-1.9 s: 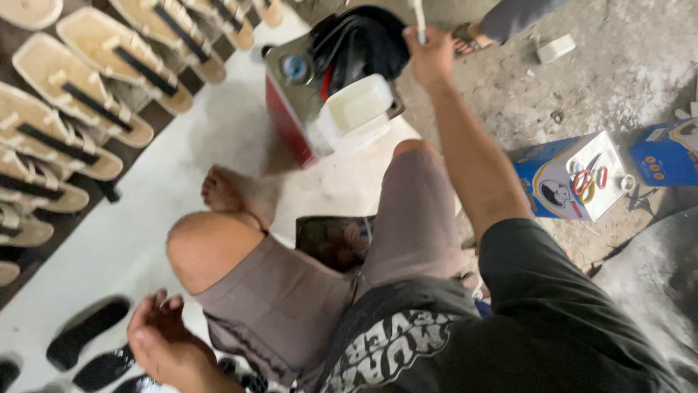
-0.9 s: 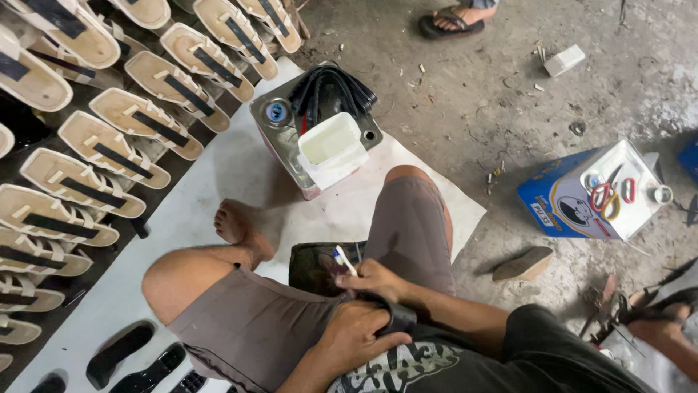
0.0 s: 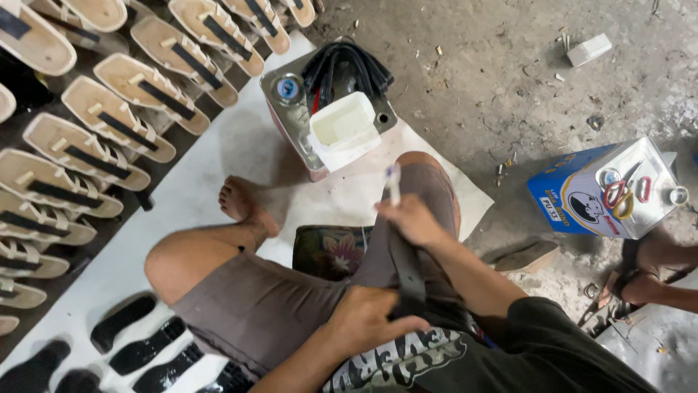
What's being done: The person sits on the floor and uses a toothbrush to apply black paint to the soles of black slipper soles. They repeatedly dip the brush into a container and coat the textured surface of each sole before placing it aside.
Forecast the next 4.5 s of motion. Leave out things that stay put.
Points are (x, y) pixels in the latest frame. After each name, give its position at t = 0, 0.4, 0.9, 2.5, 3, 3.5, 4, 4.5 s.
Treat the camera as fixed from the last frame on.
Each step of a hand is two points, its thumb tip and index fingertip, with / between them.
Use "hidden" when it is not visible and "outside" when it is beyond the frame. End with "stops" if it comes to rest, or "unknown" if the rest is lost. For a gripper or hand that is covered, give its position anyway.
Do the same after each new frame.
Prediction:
white and blue toothbrush: (394, 188) (403, 182) (375, 162) (431, 124) (378, 157) (478, 139) (444, 115) (450, 116)
black rubber slipper sole: (406, 267) (388, 257) (316, 283) (83, 340) (127, 336) (181, 332) (250, 326) (400, 274)
left hand: (421, 325)/(383, 310) (381, 307)/(396, 295) (287, 252)/(335, 240) (86, 248)/(89, 245) unknown
right hand: (375, 213)/(383, 227) (382, 196)/(387, 216) (387, 178)/(391, 169) (435, 131)/(435, 114) (409, 165)/(401, 151) (502, 159)/(491, 149) (455, 118)/(448, 109) (473, 114)/(464, 109)

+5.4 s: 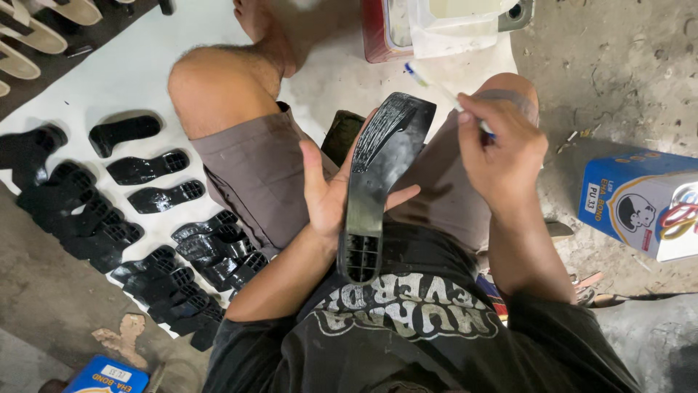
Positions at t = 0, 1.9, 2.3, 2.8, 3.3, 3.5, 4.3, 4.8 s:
white and blue toothbrush: (447, 96) hidden (411, 160) (410, 132) (403, 161) (433, 121) (456, 155) (454, 150)
black rubber slipper sole: (376, 183) (372, 170) (379, 140) (384, 152) (383, 146) (378, 145) (376, 88) (380, 79)
left hand: (295, 146)/(378, 120) (293, 149)/(368, 135) (281, 140)/(364, 101) (282, 152)/(372, 108) (272, 150)/(361, 103) (269, 143)/(366, 104) (385, 175)/(394, 121) (354, 146)/(378, 122)
right hand: (465, 117)/(462, 108) (544, 28)/(544, 26) (430, 154)/(427, 144) (426, 146)/(423, 141) (425, 162)/(423, 154) (446, 135)/(448, 126) (435, 173)/(439, 155) outside

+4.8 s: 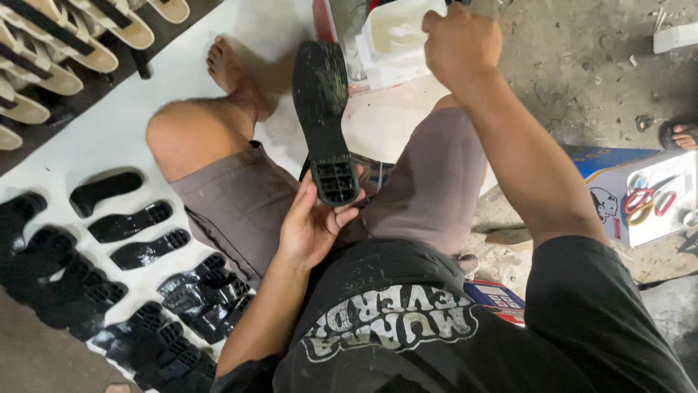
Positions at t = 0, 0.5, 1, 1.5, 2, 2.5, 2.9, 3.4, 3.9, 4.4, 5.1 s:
white and blue toothbrush: (403, 172) (399, 169) (377, 195) (379, 193) (361, 172) (382, 119) (348, 156) (371, 164) (435, 7) outside (402, 143)
black rubber slipper sole: (325, 122) (264, 139) (224, 152) (224, 260) (283, 249) (151, 274) (71, 261) (82, 154) stops
black rubber slipper sole: hidden hidden hidden hidden hidden hidden hidden hidden hidden outside (348, 94)
left hand: (311, 184)/(331, 159) (300, 196)/(320, 160) (301, 210)/(292, 160) (338, 211)/(307, 187) (347, 195)/(320, 198) (286, 209)/(238, 181) (153, 223)/(157, 203) (157, 193)/(152, 190) (237, 186)/(232, 178) (198, 198)/(200, 191) (360, 106)/(286, 66)
right hand: (436, 33)/(431, 28) (410, 167)/(404, 159) (395, 187)/(394, 182) (396, 181)/(397, 177) (375, 177)/(374, 172) (391, 133)/(391, 127) (360, 165)/(361, 158) (369, 167)/(373, 160) (430, 24)/(440, 16) outside (380, 150)/(391, 132)

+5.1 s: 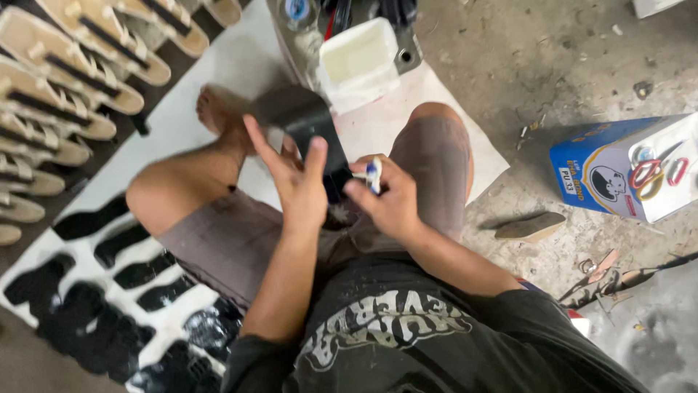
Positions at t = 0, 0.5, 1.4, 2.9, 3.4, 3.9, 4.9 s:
white and blue toothbrush: (374, 175) (406, 63) (357, 183) (371, 175) (361, 234) hidden (347, 192)
black rubber slipper sole: (314, 136) (320, 256) (337, 220) (329, 240) (305, 216) (322, 224) (330, 218)
left hand: (324, 148)/(254, 118) (323, 268)/(331, 240) (345, 259)/(317, 188) (331, 281)/(324, 226) (311, 254)/(293, 188) (318, 252)/(314, 194) (321, 265)/(321, 198)
right hand: (353, 184)/(362, 165) (420, 65)/(412, 59) (372, 184)/(366, 175) (391, 179)/(382, 172) (385, 216)/(376, 216) unknown

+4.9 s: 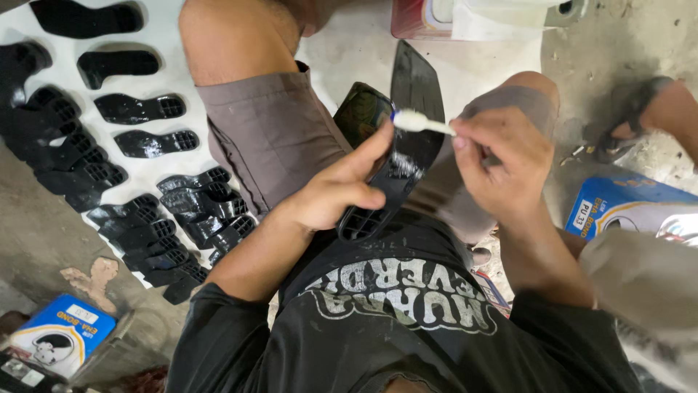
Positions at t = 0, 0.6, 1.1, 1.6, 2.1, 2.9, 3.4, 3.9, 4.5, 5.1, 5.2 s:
white and blue toothbrush: (438, 127) (420, 174) hidden hidden hidden hidden (307, 197) (328, 206) (423, 214) (501, 55) (516, 26)
black rubber slipper sole: (404, 147) (349, 166) (318, 208) (302, 235) (294, 219) (287, 205) (271, 219) (297, 211) (327, 185) (332, 162) (319, 165)
left hand: (377, 196)/(397, 118) (273, 122)/(318, 99) (231, 221)/(272, 172) (230, 246)/(252, 208) (216, 233)/(246, 191) (208, 215)/(250, 171) (170, 255)/(272, 192) (194, 237)/(288, 183) (323, 262)/(355, 202) (318, 204)/(327, 169) (303, 214)/(315, 174)
right hand: (462, 129)/(463, 122) (420, 178)/(419, 162) unknown

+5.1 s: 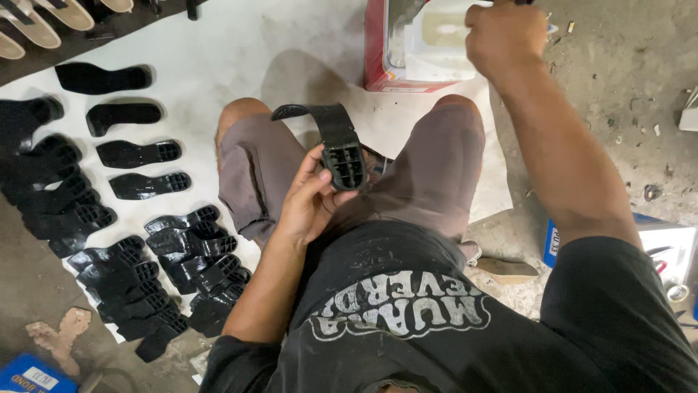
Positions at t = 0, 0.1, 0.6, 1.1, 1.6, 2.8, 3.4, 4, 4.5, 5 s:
white and blue toothbrush: (468, 36) (475, 15) (398, 170) (380, 186) (391, 186) (386, 115) (396, 132) (406, 115) outside outside
black rubber slipper sole: (335, 136) (325, 136) (329, 128) (293, 139) (291, 224) (156, 157) (144, 183) (119, 176) stops
left hand: (326, 172)/(330, 144) (315, 178)/(322, 145) (322, 187)/(325, 142) (319, 209)/(299, 155) (350, 203)/(303, 167) (180, 206)/(129, 162) (135, 185)/(135, 184) (131, 223)/(146, 217) (189, 199)/(196, 192) (164, 174)/(155, 162)
right hand: (482, 27)/(475, 25) (488, 33)/(481, 27) (407, 170)/(404, 159) (395, 182)/(397, 174) (398, 186)/(398, 178) (395, 130)/(397, 120) (409, 148)/(408, 137) (408, 125)/(417, 118) outside outside

